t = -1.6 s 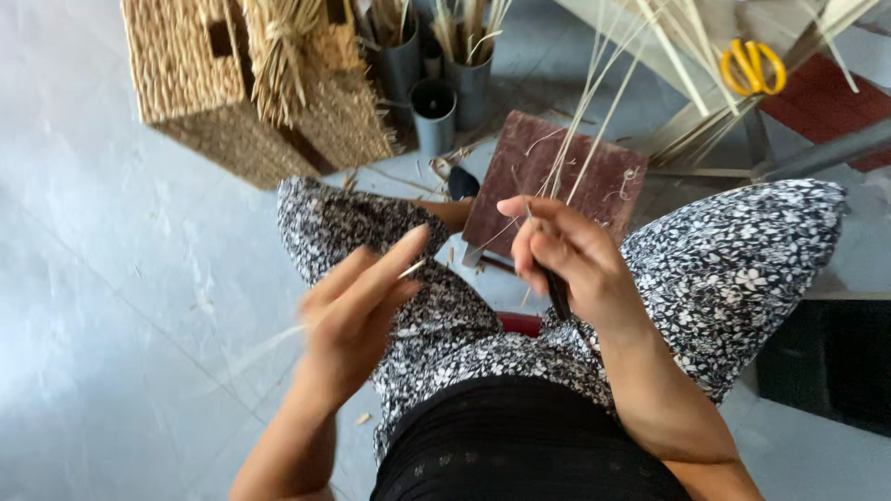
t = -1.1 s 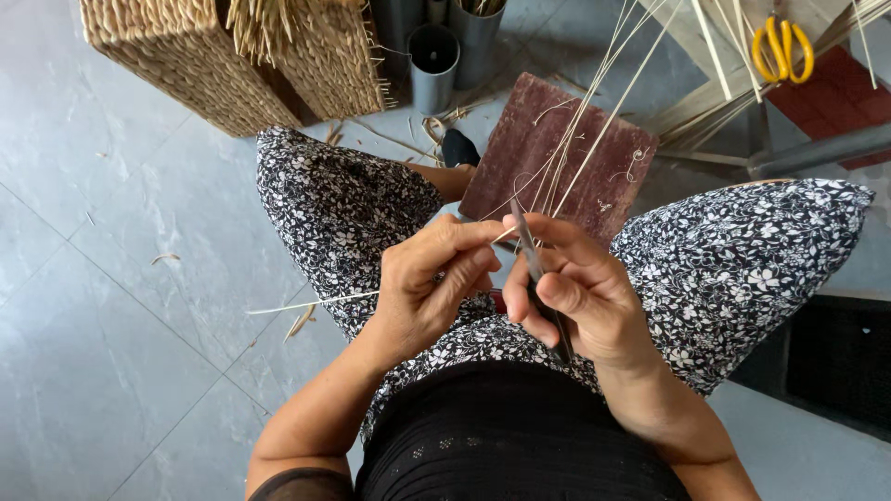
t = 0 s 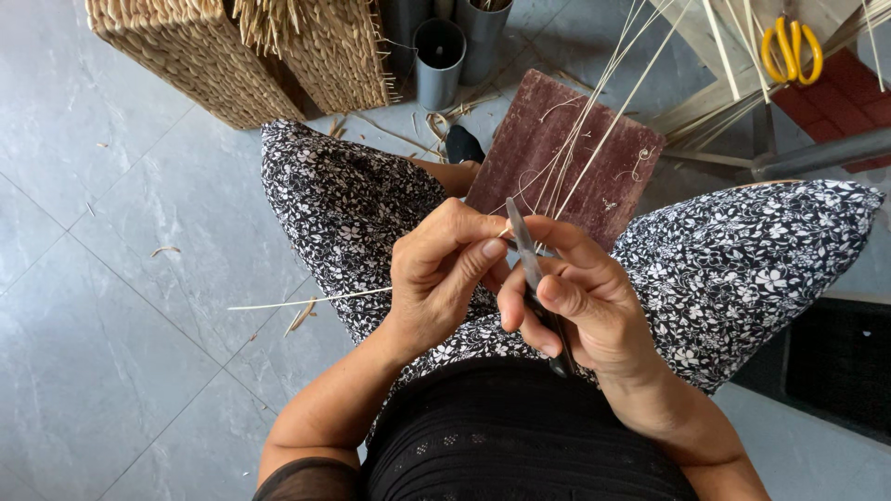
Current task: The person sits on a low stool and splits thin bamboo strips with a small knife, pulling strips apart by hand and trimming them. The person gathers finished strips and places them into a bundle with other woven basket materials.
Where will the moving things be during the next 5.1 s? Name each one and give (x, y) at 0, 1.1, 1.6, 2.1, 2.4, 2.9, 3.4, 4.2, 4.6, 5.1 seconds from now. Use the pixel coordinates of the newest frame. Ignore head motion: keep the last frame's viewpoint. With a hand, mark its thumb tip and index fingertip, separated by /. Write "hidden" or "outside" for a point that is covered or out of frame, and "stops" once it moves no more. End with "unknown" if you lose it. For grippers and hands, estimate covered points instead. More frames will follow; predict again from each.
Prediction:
small black-handled knife: (536, 285) (537, 287) (540, 293) (547, 296) (548, 298) (551, 302) (548, 300) stops
long thin bamboo strip: (379, 291) (382, 287) (383, 269) (378, 246) (383, 251) (369, 239) (362, 236) (358, 232) (349, 229) (346, 228)
left hand: (497, 241)/(511, 231) (504, 241)/(511, 224) (507, 250)/(506, 229) (506, 259)/(505, 240) stops
right hand: (556, 278)/(520, 221) (559, 280)/(524, 225) (560, 288)/(523, 235) (565, 293)/(530, 248) (567, 295)/(530, 251) (571, 297)/(532, 250) (566, 298)/(527, 254) (566, 298)/(529, 257) (560, 293)/(527, 254) (561, 290)/(529, 254)

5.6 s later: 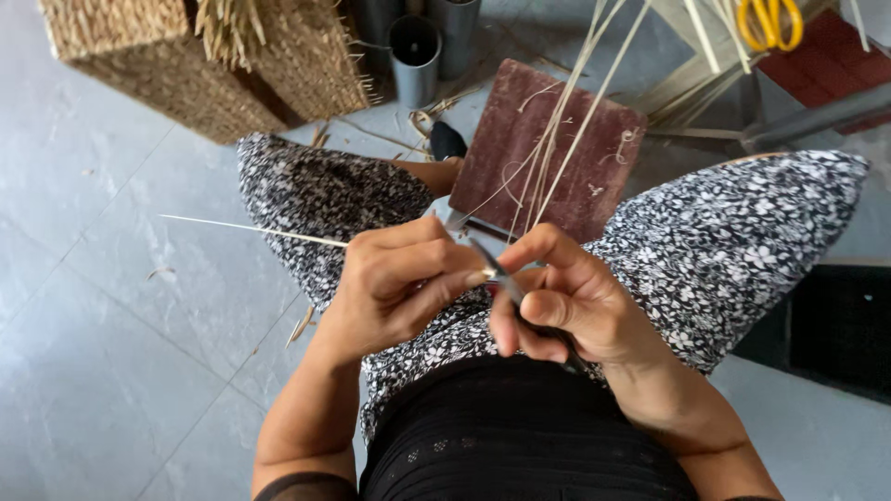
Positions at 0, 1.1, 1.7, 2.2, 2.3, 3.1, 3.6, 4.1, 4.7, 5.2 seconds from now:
small black-handled knife: (519, 302) (525, 301) (523, 294) (522, 289) (522, 288) (524, 273) (542, 261) hidden hidden (682, 331)
long thin bamboo strip: (331, 242) (335, 243) (330, 238) (326, 238) (322, 236) (352, 260) (384, 252) (376, 308) (386, 316) (426, 395)
left hand: (475, 277)/(479, 265) (485, 270)/(487, 258) (486, 265)/(484, 246) (484, 261)/(483, 241) (484, 263)/(485, 241) (481, 255)/(473, 247) (485, 247)/(477, 239) (497, 412)/(509, 414) outside (475, 428)/(470, 406)
right hand: (539, 294)/(503, 268) (550, 295)/(507, 261) (541, 289)/(505, 257) (537, 281)/(507, 253) (535, 280)/(506, 252) (539, 265)/(506, 241) (567, 254)/(532, 221) (630, 406)/(576, 397) (667, 415)/(624, 412) (702, 352)/(678, 334)

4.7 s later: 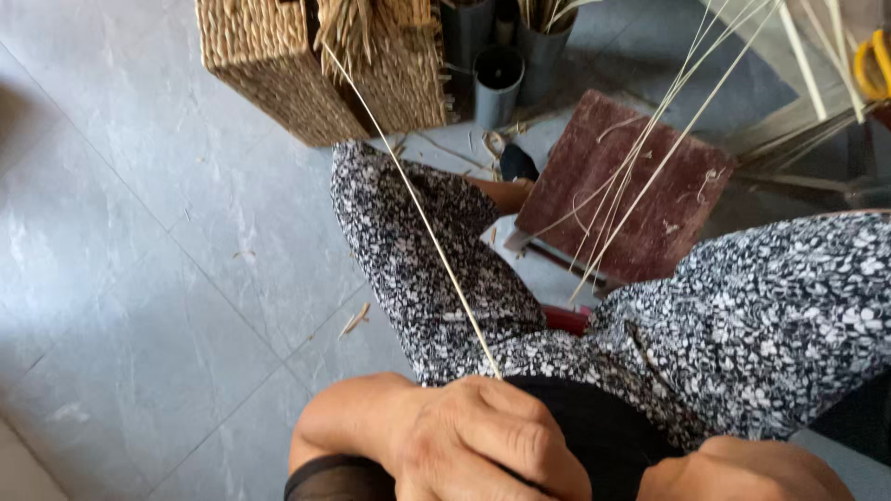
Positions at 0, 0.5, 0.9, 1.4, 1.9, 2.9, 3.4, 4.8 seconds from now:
small black-handled knife: hidden (784, 384) (843, 270) (651, 323) (703, 229) (633, 245) (612, 230) (639, 229)
long thin bamboo strip: (473, 323) (515, 402) (535, 290) (573, 283) (582, 225) (614, 220) (562, 139) (636, 161)
thin tapering bamboo sliver: hidden (683, 398) (773, 254) (795, 275) (798, 170) (771, 170) (759, 154) hidden
left hand: outside (559, 441)/(558, 419) (528, 285)/(519, 277) (547, 282)/(538, 273) (559, 223)/(549, 217) (592, 217)/(599, 206) (568, 140)/(569, 144) (658, 174)/(668, 171)
right hand: (756, 470)/(706, 459) (806, 410)/(780, 387) (888, 284)/(860, 207) (661, 320)/(623, 284) (725, 209)/(693, 170) (642, 231)/(617, 200) (621, 205)/(594, 177) (637, 224)/(643, 190)

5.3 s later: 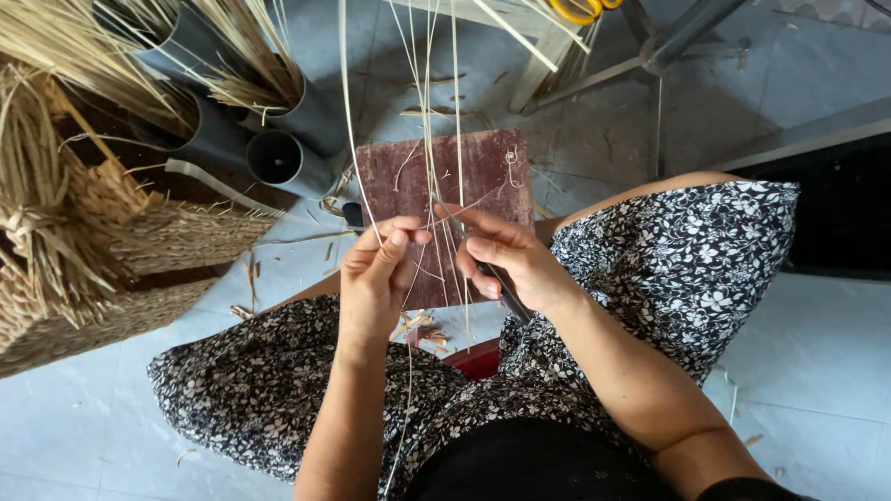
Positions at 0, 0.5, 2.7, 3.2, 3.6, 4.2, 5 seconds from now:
small black-handled knife: (487, 264) (490, 250) hidden (527, 59) (496, 126) (443, 240) (450, 222)
long thin bamboo strip: (381, 245) (341, 245) (399, 170) (440, 169) (366, 189) (402, 188) (413, 189)
left hand: (397, 233)/(412, 222) (355, 240)/(381, 233) (392, 210)/(416, 196) (407, 288)/(432, 282) (366, 294)/(392, 282) (396, 272)/(414, 253) (384, 309)/(405, 300)
right hand: (471, 243)/(442, 209) (486, 231)/(459, 199) (474, 106)/(458, 105) outside/(497, 21) unknown

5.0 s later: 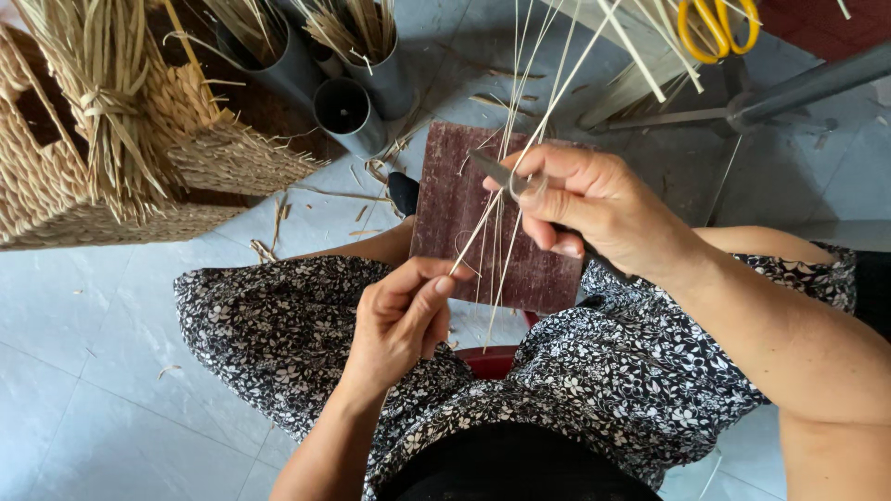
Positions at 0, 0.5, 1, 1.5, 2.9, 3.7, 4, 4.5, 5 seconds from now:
small black-handled knife: (547, 213) (608, 157) (546, 194) (591, 156) (818, 97) (645, 185) (578, 190) (608, 166) (567, 214)
long thin bamboo strip: (515, 170) (523, 171) (502, 178) (525, 157) (432, 137) (354, 74) (538, 129) (554, 133) (531, 155)
left hand: (446, 279)/(466, 276) (397, 320)/(418, 317) (444, 278)/(461, 253) (447, 274)/(469, 272) (373, 277)/(389, 269) (139, 179)/(130, 141) (430, 176)/(440, 161) (480, 213)/(483, 184) (494, 228)/(508, 214)
right hand: (525, 194)/(494, 189) (592, 130)/(559, 118) (533, 178)/(500, 167) (568, 137)/(536, 131) (808, 83)/(804, 46) (625, 148)/(584, 137) (552, 171)/(513, 131) (589, 142)/(547, 120) (542, 196)/(503, 181)

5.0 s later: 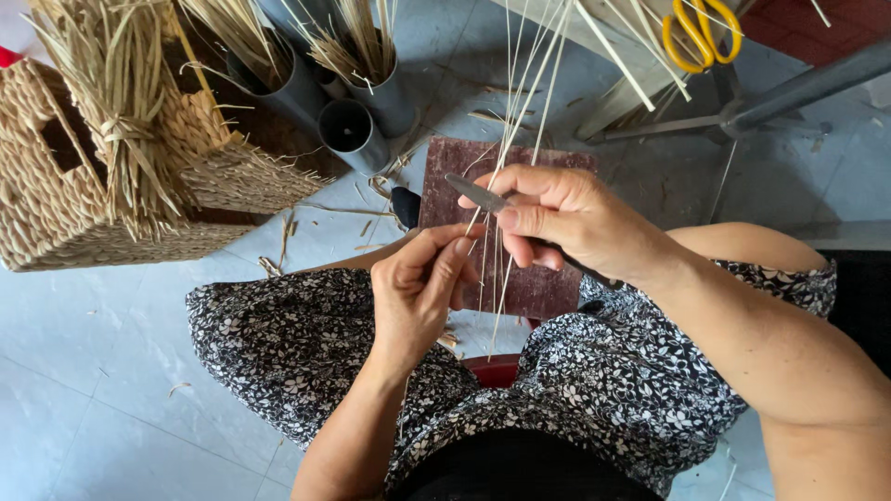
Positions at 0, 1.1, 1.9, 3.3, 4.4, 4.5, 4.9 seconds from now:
small black-handled knife: (529, 228) (554, 193) (620, 144) (710, 117) (667, 146) (723, 109) (595, 177)
long thin bamboo strip: (494, 174) (505, 173) (495, 181) (408, 162) (496, 194) (461, 198) (468, 199)
left hand: (464, 243)/(478, 230) (417, 283)/(436, 272) (346, 325)/(363, 310) (342, 282)/(358, 276) (405, 274)/(418, 270) (385, 273)/(400, 268) (487, 228)/(488, 201)
right hand: (504, 213)/(469, 199) (538, 169)/(500, 161) (610, 107)/(583, 91) (720, 37)/(699, 11) (655, 88)/(626, 78) (721, 35)/(695, 29) (582, 150)/(552, 131)

